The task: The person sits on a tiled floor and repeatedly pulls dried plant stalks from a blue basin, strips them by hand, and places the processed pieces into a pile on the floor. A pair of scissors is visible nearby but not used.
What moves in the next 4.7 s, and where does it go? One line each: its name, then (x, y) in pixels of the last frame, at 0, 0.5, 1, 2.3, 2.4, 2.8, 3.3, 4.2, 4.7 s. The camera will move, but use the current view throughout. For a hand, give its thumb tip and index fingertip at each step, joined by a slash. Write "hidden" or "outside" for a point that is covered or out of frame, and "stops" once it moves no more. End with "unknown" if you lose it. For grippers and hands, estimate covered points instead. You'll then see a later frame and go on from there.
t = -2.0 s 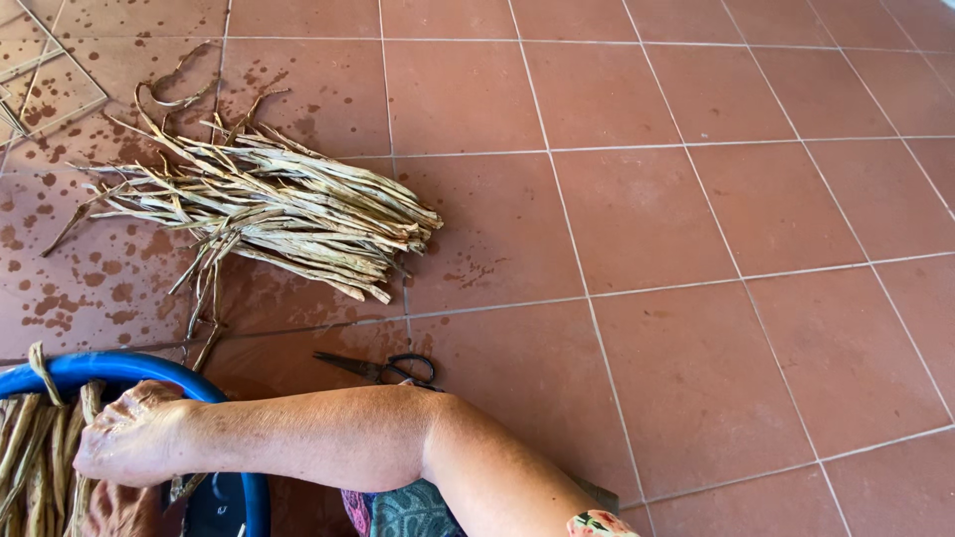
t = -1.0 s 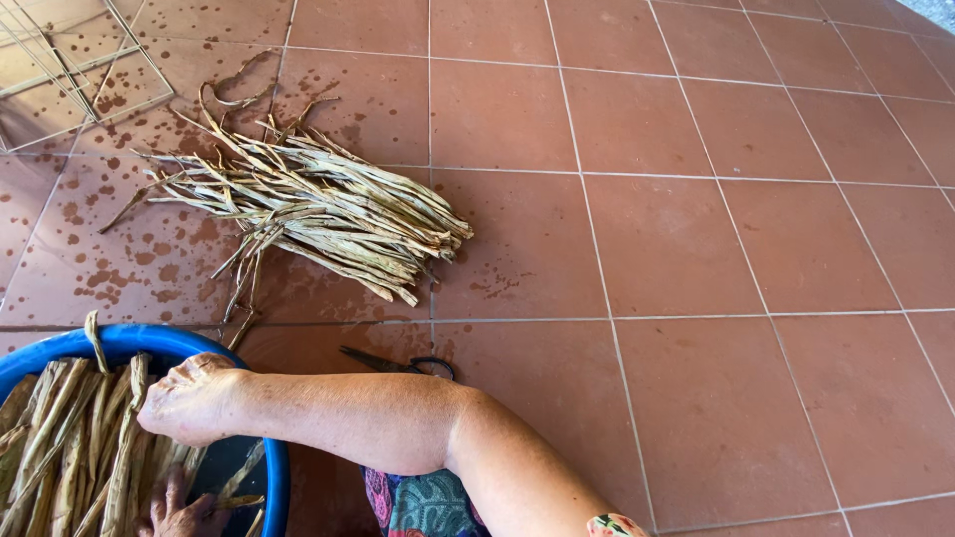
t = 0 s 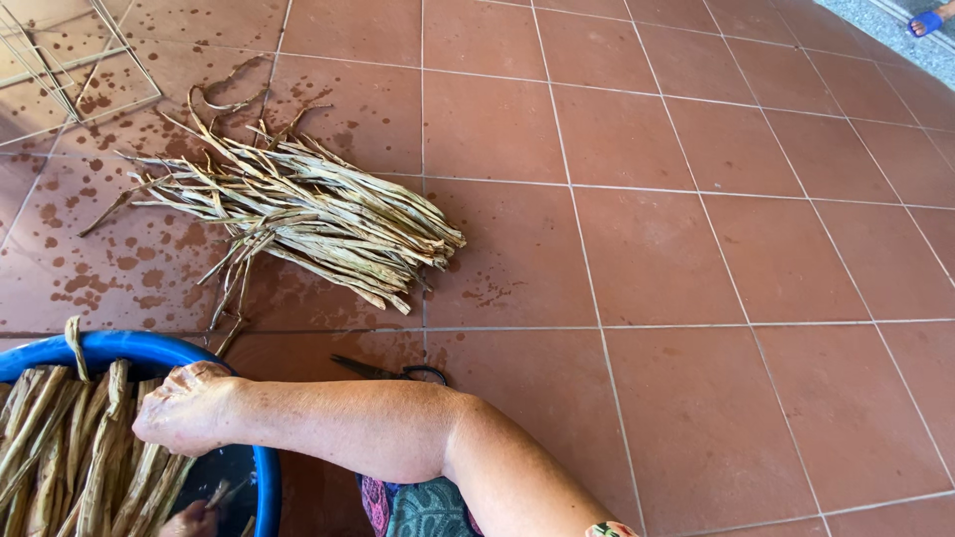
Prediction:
small bunch of dried tan stalks: (154, 489) (146, 497) (149, 453) (86, 446) (96, 431) (144, 384) (211, 396) (247, 442) (244, 499)
left hand: (236, 515)/(221, 495) (243, 505)/(234, 500) (134, 453)/(146, 457) (64, 468)/(61, 452) (94, 441)/(122, 429) (142, 403)/(176, 413) (188, 446)/(212, 461) outside outside/(197, 528)
right hand: (181, 437)/(181, 429) (175, 438)/(173, 431) (199, 424)/(198, 413) (78, 407)/(81, 402) (80, 398)/(78, 398) (127, 324)/(116, 352) (242, 237)/(242, 246) (132, 377)/(137, 394) (238, 412)/(246, 419)

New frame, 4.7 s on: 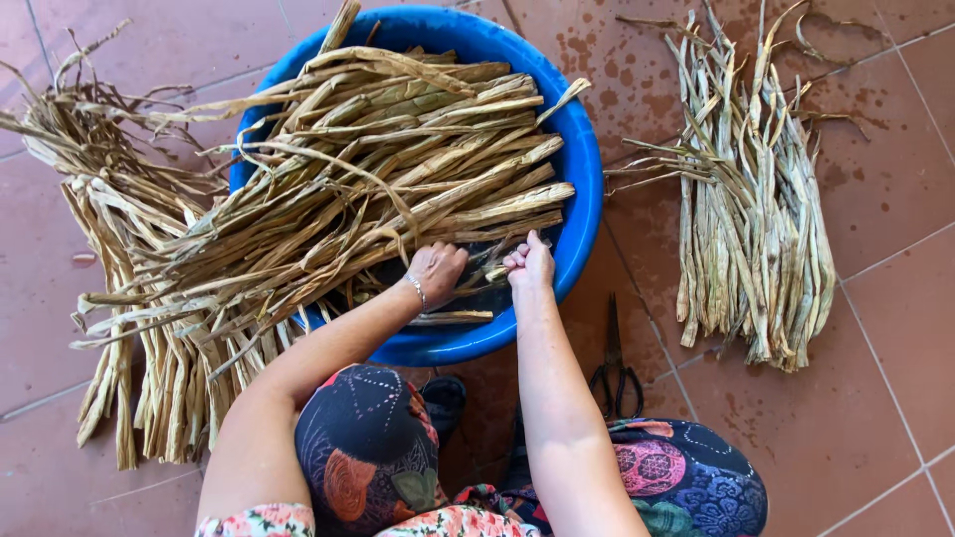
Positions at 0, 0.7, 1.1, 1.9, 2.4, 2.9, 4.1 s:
small bunch of dried tan stalks: (477, 280) (520, 232) (567, 244) (572, 270) (552, 264) (517, 248) (522, 285)
left hand: (450, 282)/(454, 264) (500, 245)/(499, 248) (576, 250)/(578, 249) (557, 289)/(547, 292) (534, 286)/(524, 281) (445, 266)/(442, 263) (551, 227)/(553, 242)
right hand: (530, 231)/(527, 241) (582, 233)/(563, 224) (597, 240)/(586, 226) (673, 220)/(677, 224) (690, 195)/(684, 198) (742, 209)/(732, 204) (573, 223)/(552, 215)

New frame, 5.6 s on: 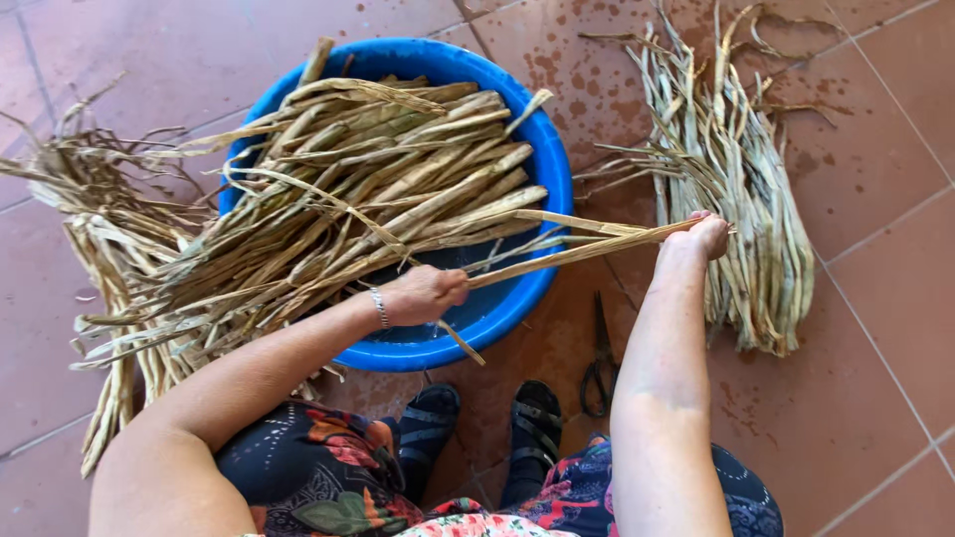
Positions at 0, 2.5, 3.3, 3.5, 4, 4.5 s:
small bunch of dried tan stalks: (515, 268) hidden (439, 245) (437, 247) (462, 218) (460, 234)
left hand: (464, 289)/(455, 294) (499, 268)/(486, 257) (422, 286)/(421, 226) (457, 269)/(465, 237) (473, 254)/(480, 256) (422, 279)/(426, 274)
right hand: (708, 217)/(713, 219) (475, 224)/(473, 233) (458, 215)/(452, 215) (484, 186)/(467, 197) (544, 143)/(520, 154) (627, 132)/(603, 137)

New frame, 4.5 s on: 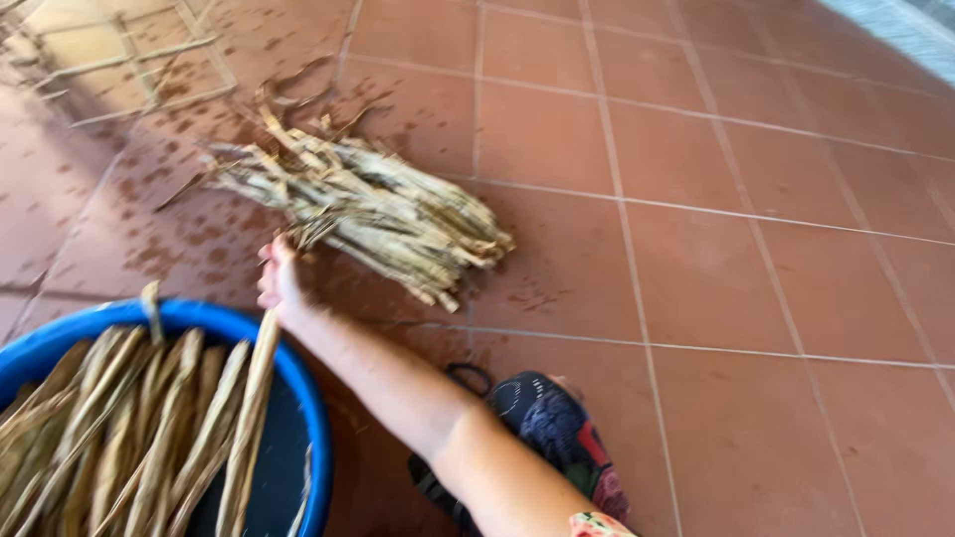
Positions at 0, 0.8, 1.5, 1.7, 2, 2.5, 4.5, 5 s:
small bunch of dried tan stalks: (249, 425) (260, 235) (417, 226) (416, 210) hidden hidden hidden hidden
small bunch of dried tan stalks: hidden hidden hidden hidden hidden hidden (269, 387) (275, 417)
left hand: (269, 488)/(269, 480) (97, 323)/(75, 297) (247, 477)/(243, 461) (231, 483)/(226, 472) (257, 496)/(228, 454) (226, 478)/(213, 479) unknown
right hand: (278, 238)/(266, 257) (429, 161)/(428, 155) (490, 248)/(501, 236) (476, 232)/(485, 222) (341, 296)/(338, 289) (282, 428)/(293, 426) (261, 409)/(255, 422) (270, 374)/(264, 387)

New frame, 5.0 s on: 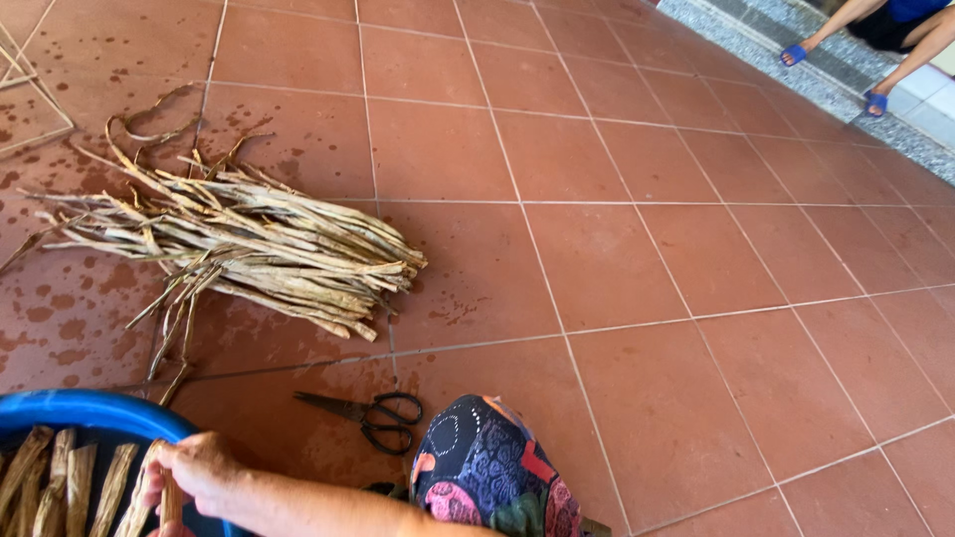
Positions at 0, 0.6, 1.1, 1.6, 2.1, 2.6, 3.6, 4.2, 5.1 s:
small bunch of dried tan stalks: (169, 504) (140, 509) (206, 483) (215, 535) outside outside outside outside outside
left hand: (164, 491)/(176, 508) (169, 514)/(183, 530) (180, 528)/outside outside outside outside outside (132, 534)/outside outside
right hand: (156, 454)/(150, 471) (165, 404)/(160, 422) (226, 330)/(222, 339) (289, 274)/(285, 277) (151, 431)/(170, 436) (169, 485)/(179, 489) (100, 527)/(81, 532) (137, 483)/(133, 501) (123, 421)/(114, 431)

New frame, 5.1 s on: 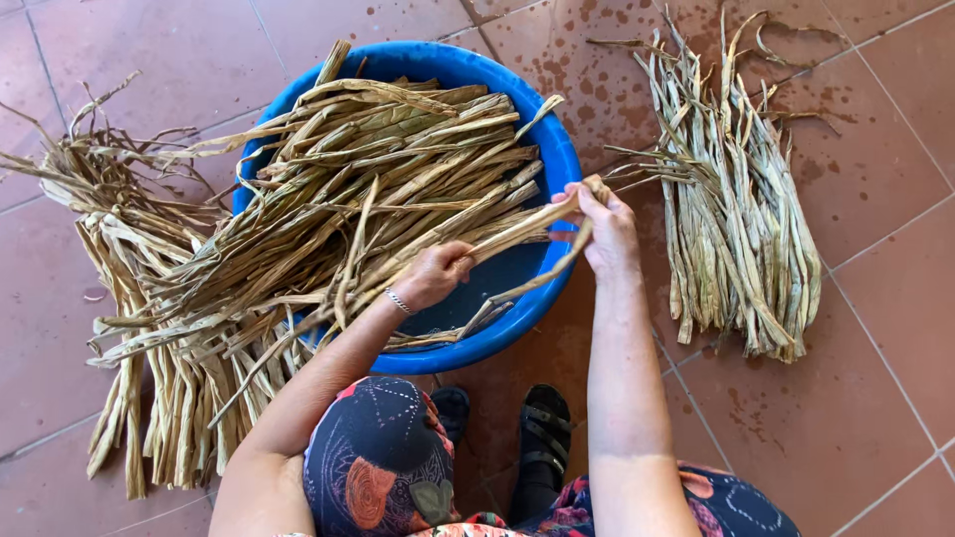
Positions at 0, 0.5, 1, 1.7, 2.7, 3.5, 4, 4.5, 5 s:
small bunch of dried tan stalks: (485, 246) (464, 246) (470, 254) (462, 255) (466, 270) (449, 258) (446, 250) (450, 250) (470, 272)
left hand: (473, 258)/(476, 262) (450, 246)/(449, 236) (449, 260)/(451, 262) (450, 255)/(450, 265) (479, 282)/(473, 262) (444, 274)/(449, 250) (432, 250)/(433, 241) (435, 247)/(431, 240) (465, 286)/(468, 247)
right hand: (587, 192)/(575, 191) (520, 229)/(517, 201) (513, 244)/(510, 242) (492, 255)/(492, 248) (482, 266)/(481, 264) (528, 243)/(519, 220) (496, 261)/(491, 255) (480, 263)/(478, 251) (486, 262)/(483, 253)

